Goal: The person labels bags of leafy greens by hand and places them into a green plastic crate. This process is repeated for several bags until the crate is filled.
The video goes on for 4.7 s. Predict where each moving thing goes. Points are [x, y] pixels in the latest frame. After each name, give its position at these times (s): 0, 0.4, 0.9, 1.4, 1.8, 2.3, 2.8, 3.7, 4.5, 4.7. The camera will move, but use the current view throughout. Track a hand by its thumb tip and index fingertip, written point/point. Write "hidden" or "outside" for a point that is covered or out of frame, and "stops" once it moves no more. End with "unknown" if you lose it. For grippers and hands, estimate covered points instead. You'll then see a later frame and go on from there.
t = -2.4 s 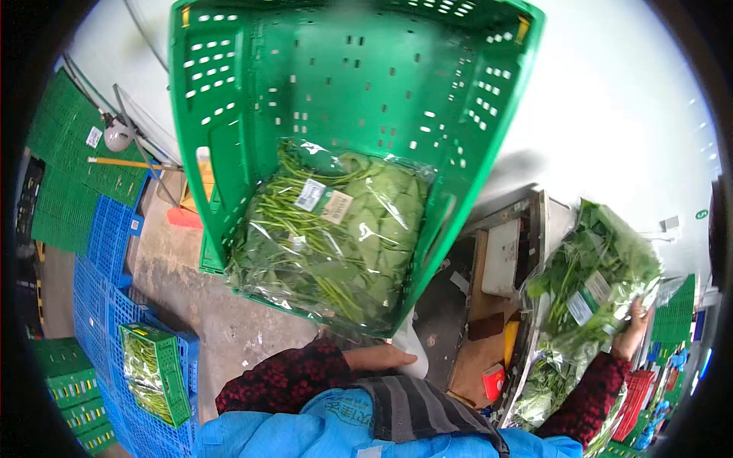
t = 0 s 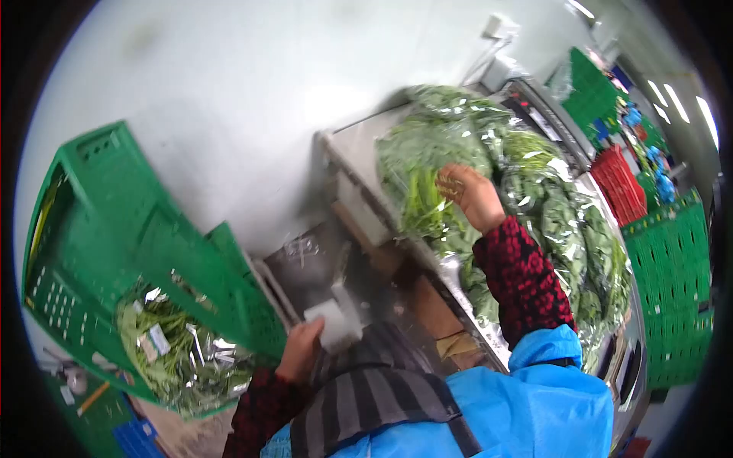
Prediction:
white label roll: [333, 325] [314, 300] [314, 306] [324, 336] [332, 354] [312, 379] [282, 405] [271, 392] hidden hidden
bag of leafy greens: [433, 177] [427, 177] [427, 177] [427, 177] [429, 175] [406, 192] [72, 371] [152, 338] [184, 345] [184, 345]
bag of leafy greens: hidden hidden hidden hidden hidden hidden [253, 249] [253, 249] [442, 141] [438, 133]
printed sticker label: hidden [326, 304] [379, 230] [422, 169] [427, 174] [388, 185] [274, 237] [139, 311] [147, 310] [147, 310]
left hand: [319, 331]/[326, 324] [293, 289]/[309, 288] [312, 305]/[324, 308] [316, 344]/[317, 337] [322, 360]/[328, 360] [305, 377]/[313, 376] [278, 411]/[285, 406] [265, 406]/[263, 394] [310, 401]/[302, 406] [310, 390]/[307, 393]
right hand: [462, 169]/[454, 168] [345, 305]/[326, 280] [343, 323]/[338, 316] [416, 154]/[423, 149] [459, 152]/[476, 158] [464, 167]/[453, 164] [81, 389]/[72, 375] [149, 358]/[132, 335] [446, 181]/[457, 147] [453, 145]/[451, 138]

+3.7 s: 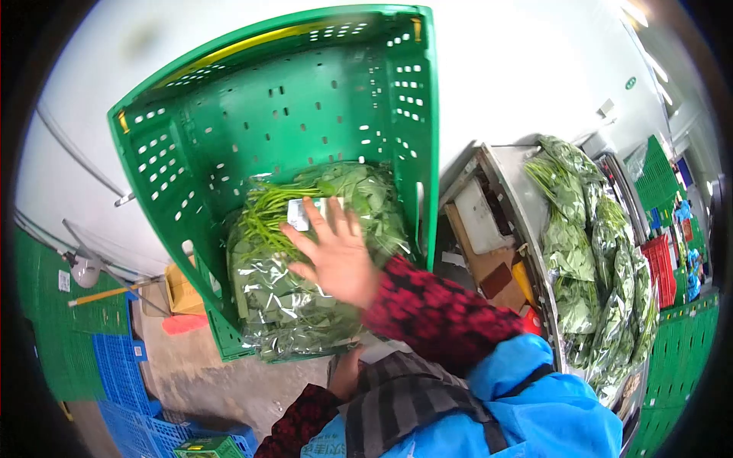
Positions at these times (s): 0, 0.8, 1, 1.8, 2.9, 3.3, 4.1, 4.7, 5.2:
white label roll: [378, 349] hidden hidden [509, 253] [493, 295] [488, 323] [398, 362] [392, 365] [432, 342]
bag of leafy greens: [318, 246] [352, 266] [352, 266] [352, 266] [352, 266] [352, 266] [352, 266] hidden hidden
bag of leafy greens: [558, 189] [565, 184] [559, 177] [571, 242] [571, 242] [558, 248] [294, 271] [300, 239] [289, 257]
printed sticker label: [312, 212] [332, 213] [332, 213] [332, 213] [332, 213] [332, 213] hidden hidden hidden
printed sticker label: hidden hidden hidden hidden [570, 252] [554, 253] [360, 252] [315, 235] [289, 225]
left hand: [365, 362]/[365, 350] [437, 358]/[419, 364] [463, 339]/[448, 345] [499, 226]/[512, 229] [489, 289]/[492, 288] [478, 334]/[486, 321] [375, 364]/[392, 350] [398, 387]/[404, 379] [426, 367]/[425, 367]
right hand: [304, 266]/[299, 232] [559, 214]/[573, 192] [566, 190]/[565, 184] [524, 280]/[515, 276] [577, 240]/[578, 234] [583, 233]/[588, 240] [274, 133]/[269, 142] [269, 250]/[258, 220] [557, 263]/[558, 250]

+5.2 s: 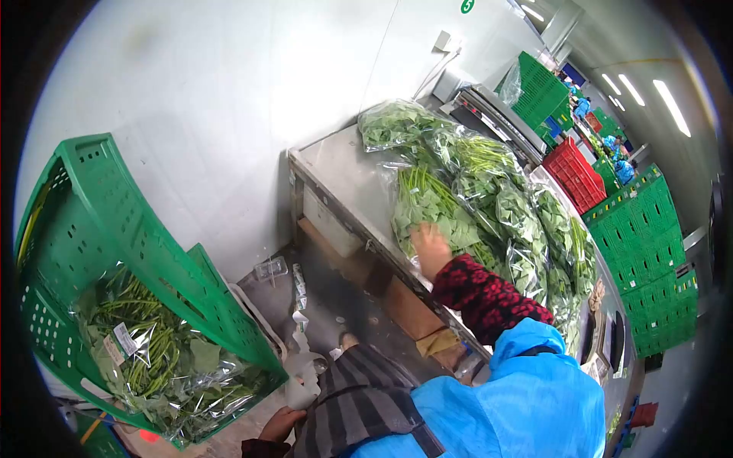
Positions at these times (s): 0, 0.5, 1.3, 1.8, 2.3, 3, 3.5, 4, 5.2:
white label roll: [301, 387] [305, 355] [309, 327] [324, 353] [325, 374] [295, 404] [285, 398] [260, 412] [315, 352]
bag of leafy greens: [433, 212] [463, 163] [406, 222] [406, 222] [388, 214] [104, 411] [85, 348] [122, 305] [133, 326]
bag of leafy greens: hidden [467, 260] [467, 260] [467, 260] [467, 260] [467, 260] [467, 260] [467, 260] [458, 217]
printed sticker label: hidden hidden hidden [410, 206] [409, 195] [152, 425] [109, 302] stops
left hand: [304, 414]/[308, 411] [301, 364]/[308, 363] [297, 331]/[309, 331] [305, 357]/[312, 351] [318, 380]/[325, 376] [297, 418]/[296, 401] [270, 405]/[272, 394] [242, 416]/[253, 405] [302, 350]/[314, 344]
right hand: [413, 249]/[408, 233] [504, 131]/[497, 140] [345, 352]/[336, 347] [415, 195]/[424, 182] [427, 202]/[422, 211] [160, 415]/[154, 411] [110, 369]/[98, 359] [117, 350]/[101, 315] [523, 187]/[511, 191]

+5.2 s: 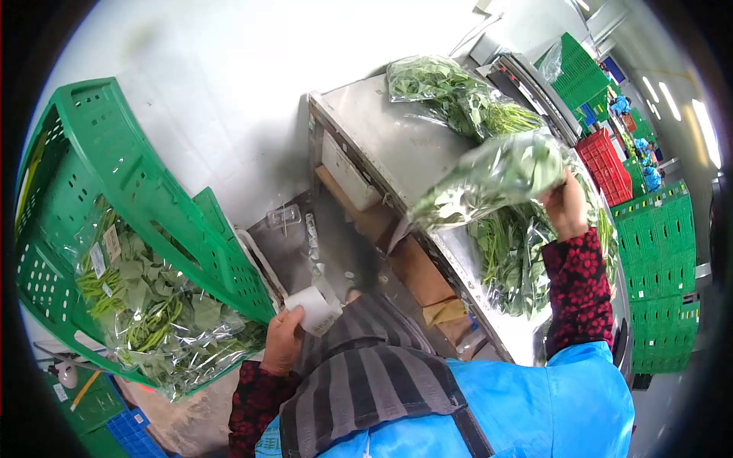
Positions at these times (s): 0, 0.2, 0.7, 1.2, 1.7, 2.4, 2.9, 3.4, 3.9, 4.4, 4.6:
white label roll: [313, 310] [314, 299] [314, 295] [322, 316] [314, 332] [282, 359] hidden hidden hidden [354, 286] [351, 276]
bag of leafy greens: [487, 181] [426, 168] [418, 176] [418, 176] [401, 162] [68, 292] [98, 250] [114, 281] stops
bag of leafy greens: [426, 82] [426, 82] [426, 82] [426, 82] [426, 82] [426, 82] [426, 82] [426, 82] [425, 119] [421, 173] [422, 171]
printed sticker label: hidden [317, 311] [382, 228] [428, 170] [421, 149] [77, 249] [80, 261] [82, 272] stops
left hand: [298, 307]/[313, 301] [296, 300]/[302, 290] [307, 289]/[315, 293] [303, 320]/[311, 314] [305, 335]/[307, 326] [278, 376]/[277, 359] [293, 379]/[301, 371] [335, 331]/[340, 329] unknown
right hand: [561, 162]/[548, 163] [513, 156]/[503, 154] [353, 323]/[342, 318] [434, 158]/[446, 153] [435, 160]/[426, 163] [46, 243]/[52, 221] [95, 306]/[75, 282] [393, 107]/[394, 123] unknown

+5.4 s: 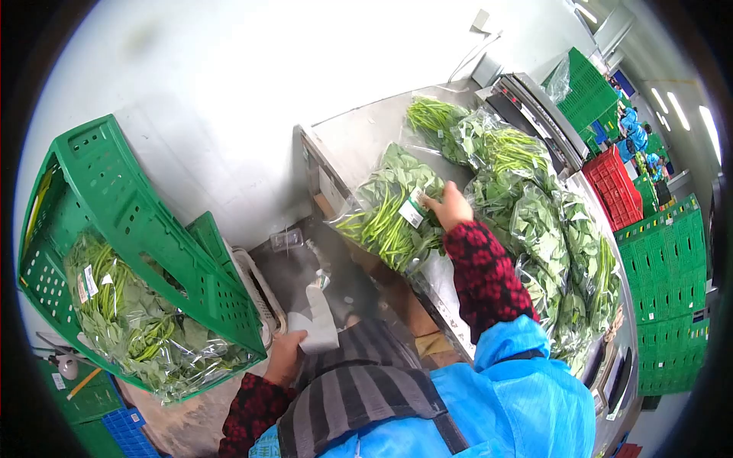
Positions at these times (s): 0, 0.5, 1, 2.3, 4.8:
white label roll: [315, 333] [303, 359] [262, 381] [273, 375] [299, 343]
bag of leafy greens: [392, 208] [384, 208] [82, 363] [126, 303] [126, 303]
bag of leafy greens: hidden hidden hidden [541, 252] [407, 225]
printed sticker label: [415, 207] [415, 191] [79, 386] [85, 255] [85, 255]
left hand: [303, 345]/[305, 334] [305, 374]/[304, 359] [259, 392]/[256, 379] [280, 395]/[287, 378] [294, 349]/[292, 341]
right hand: [429, 201]/[447, 198] [445, 210]/[435, 208] [99, 341]/[90, 325] [343, 245]/[340, 208] [452, 209]/[470, 206]

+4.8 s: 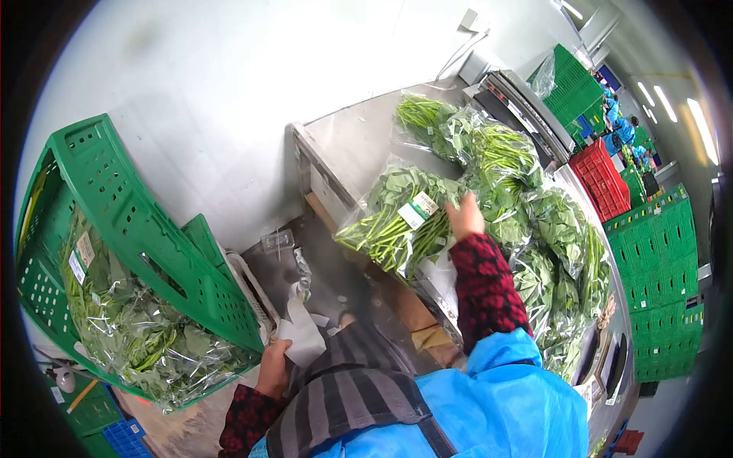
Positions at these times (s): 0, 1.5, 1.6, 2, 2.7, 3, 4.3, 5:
white label roll: [301, 341] [250, 389] [257, 384] [270, 381] [307, 348] [324, 331] [296, 324] [296, 363]
bag of leafy greens: [401, 220] [82, 285] [90, 281] stops
bag of leafy greens: [502, 155] [502, 155] [502, 155] [502, 155] [509, 145] [503, 132] [384, 211] [381, 201]
printed sticker label: [418, 210] [61, 266] [62, 267] [65, 274] [69, 284] stops
printed sticker label: hidden hidden hidden hidden hidden hidden [397, 195] [389, 172]
left hand: [296, 347]/[294, 339] [257, 401]/[256, 385] [269, 397]/[277, 386] [273, 405]/[281, 400] [317, 349]/[323, 345] [314, 356]/[319, 352] [283, 321]/[292, 315] [286, 354]/[299, 354]
right hand: [446, 202]/[463, 199] [43, 280]/[33, 255] [62, 293]/[55, 266] [54, 338]/[44, 321] [489, 161]/[499, 142] [514, 150]/[514, 144] [404, 184]/[420, 176] [425, 197]/[413, 195]

